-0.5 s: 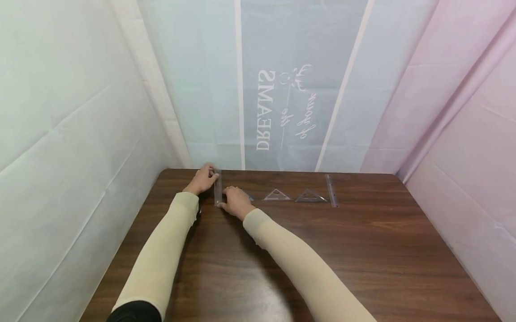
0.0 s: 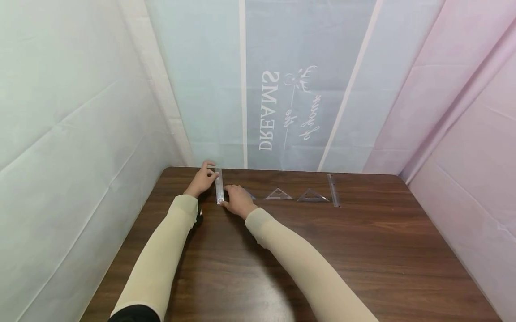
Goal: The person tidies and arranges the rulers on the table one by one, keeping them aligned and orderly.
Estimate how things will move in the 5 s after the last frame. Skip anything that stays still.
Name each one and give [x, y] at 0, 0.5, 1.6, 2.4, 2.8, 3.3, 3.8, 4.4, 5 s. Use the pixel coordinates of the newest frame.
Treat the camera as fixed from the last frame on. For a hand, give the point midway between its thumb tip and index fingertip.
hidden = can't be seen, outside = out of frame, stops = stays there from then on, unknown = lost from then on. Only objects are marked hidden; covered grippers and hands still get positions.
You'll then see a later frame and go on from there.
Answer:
clear plastic ruler: [219, 186] [222, 188] [233, 200] [239, 221] [236, 230] [233, 236] [230, 243] [227, 251] [221, 258]
left hand: [219, 169] [219, 168] [231, 185] [237, 205] [235, 213] [233, 219] [231, 226] [228, 235] [224, 242]
right hand: [224, 196] [227, 197] [239, 214] [246, 234] [243, 244] [240, 251] [237, 260] [233, 271] [227, 280]

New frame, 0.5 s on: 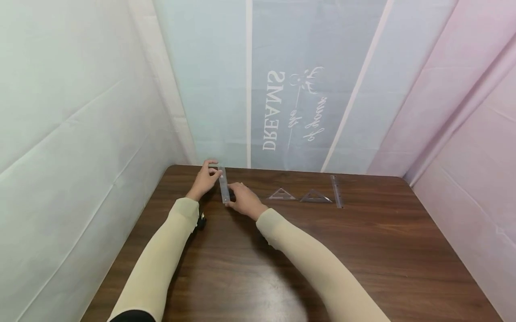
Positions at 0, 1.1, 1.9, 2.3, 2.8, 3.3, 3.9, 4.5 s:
clear plastic ruler: [224, 186] [235, 199] [239, 220] [236, 228] [233, 234] [230, 242] [226, 249] [220, 256]
left hand: [222, 166] [233, 183] [238, 203] [236, 211] [233, 217] [231, 224] [228, 233] [224, 240]
right hand: [229, 196] [240, 213] [245, 234] [243, 243] [239, 250] [236, 258] [231, 269] [225, 278]

